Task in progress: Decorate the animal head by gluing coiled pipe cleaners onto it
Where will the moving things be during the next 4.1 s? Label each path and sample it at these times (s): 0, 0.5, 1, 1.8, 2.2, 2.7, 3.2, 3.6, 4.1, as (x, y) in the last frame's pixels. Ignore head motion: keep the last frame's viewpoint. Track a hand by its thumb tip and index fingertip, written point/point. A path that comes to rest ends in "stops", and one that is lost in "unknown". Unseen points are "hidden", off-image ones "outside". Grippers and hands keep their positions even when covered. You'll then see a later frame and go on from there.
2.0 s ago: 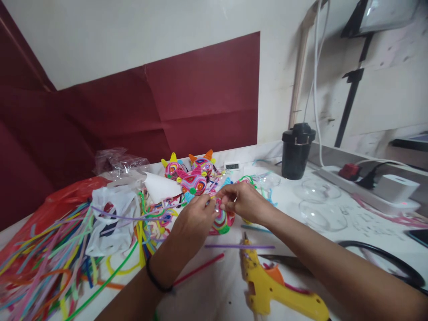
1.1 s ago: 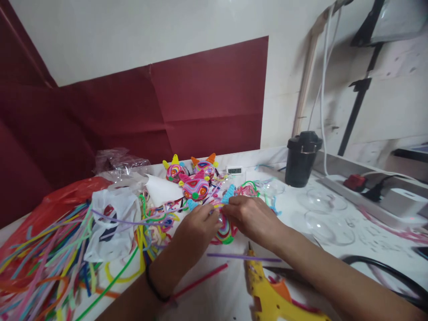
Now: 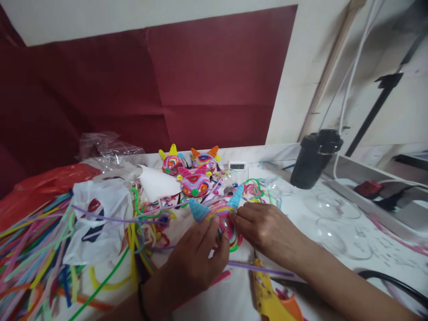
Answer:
large black scissors: (363, 291) (363, 291) (363, 291) (363, 291) (363, 291) (363, 291) (363, 291) (363, 291) (372, 314)
left hand: (220, 247)/(225, 238) (219, 250)/(228, 240) (218, 252)/(228, 243) (222, 251)/(233, 239) (222, 254)/(232, 239) (222, 255)/(233, 239) (220, 247)/(234, 240) (218, 240)/(234, 237) (219, 239)/(234, 237)
right hand: (232, 223)/(238, 231) (232, 224)/(239, 232) (233, 227)/(236, 230) (237, 221)/(233, 230) (235, 218)/(235, 226) (232, 217)/(230, 217) (247, 216)/(246, 221) (374, 269)/(356, 266) (384, 291)/(358, 284)

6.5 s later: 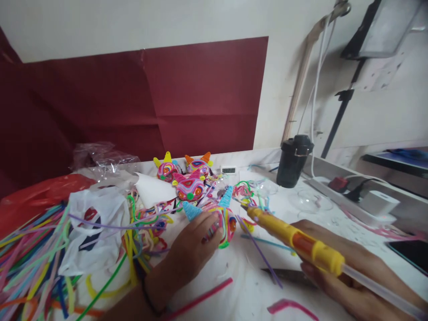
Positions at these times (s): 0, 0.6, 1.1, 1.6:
yellow hot glue gun: (294, 238) (262, 245) (254, 247) (255, 251)
left hand: (213, 242)/(223, 235) (215, 236)/(223, 224) (216, 236)/(220, 229) (216, 240)/(218, 226)
right hand: (302, 265)/(285, 239) (266, 266)/(255, 255) (263, 271)/(244, 233) (259, 270)/(243, 235)

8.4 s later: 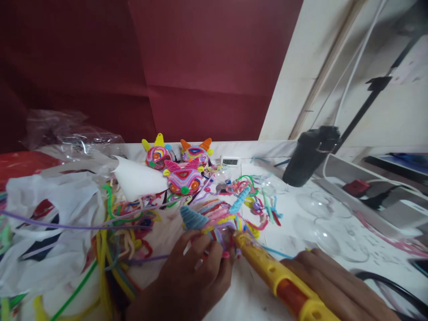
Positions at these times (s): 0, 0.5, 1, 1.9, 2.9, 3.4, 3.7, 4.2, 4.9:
yellow hot glue gun: hidden hidden (280, 272) outside (256, 307) stops
left hand: (222, 260)/(229, 259) (222, 264)/(228, 258) (218, 253)/(229, 252) (212, 247)/(226, 241) unknown

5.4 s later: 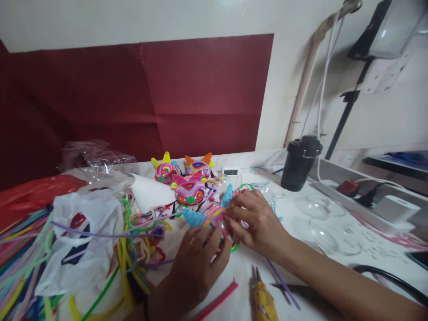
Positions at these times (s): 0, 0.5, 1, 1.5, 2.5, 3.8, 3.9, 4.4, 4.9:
left hand: (221, 249)/(230, 242) (221, 248)/(230, 242) (221, 248)/(230, 242) (220, 244)/(227, 236) (212, 225)/(218, 229) (213, 228)/(216, 220) (213, 228)/(216, 219) (212, 228)/(217, 215) (212, 226)/(221, 215)
right hand: (229, 215)/(226, 221) (224, 207)/(223, 211) (222, 212)/(222, 211) (222, 213)/(222, 212) (220, 214)/(219, 214) (219, 213)/(218, 216) (220, 213)/(218, 215) (219, 215)/(218, 214) (225, 234)/(227, 225)

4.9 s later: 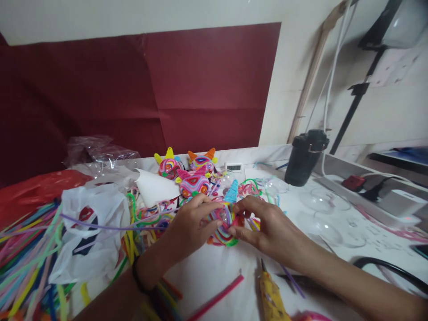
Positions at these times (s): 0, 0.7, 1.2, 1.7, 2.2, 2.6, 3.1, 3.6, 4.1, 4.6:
colorful animal head with blue horns: (223, 222) (223, 219) (223, 218) (226, 218) (226, 217) (226, 216) stops
right hand: (231, 226)/(233, 218) (234, 228)/(229, 233) (237, 234)/(225, 229) (238, 236)/(224, 231) (233, 230)/(226, 231) (231, 223)/(225, 224) (230, 222)/(223, 222) (229, 222)/(222, 223) stops

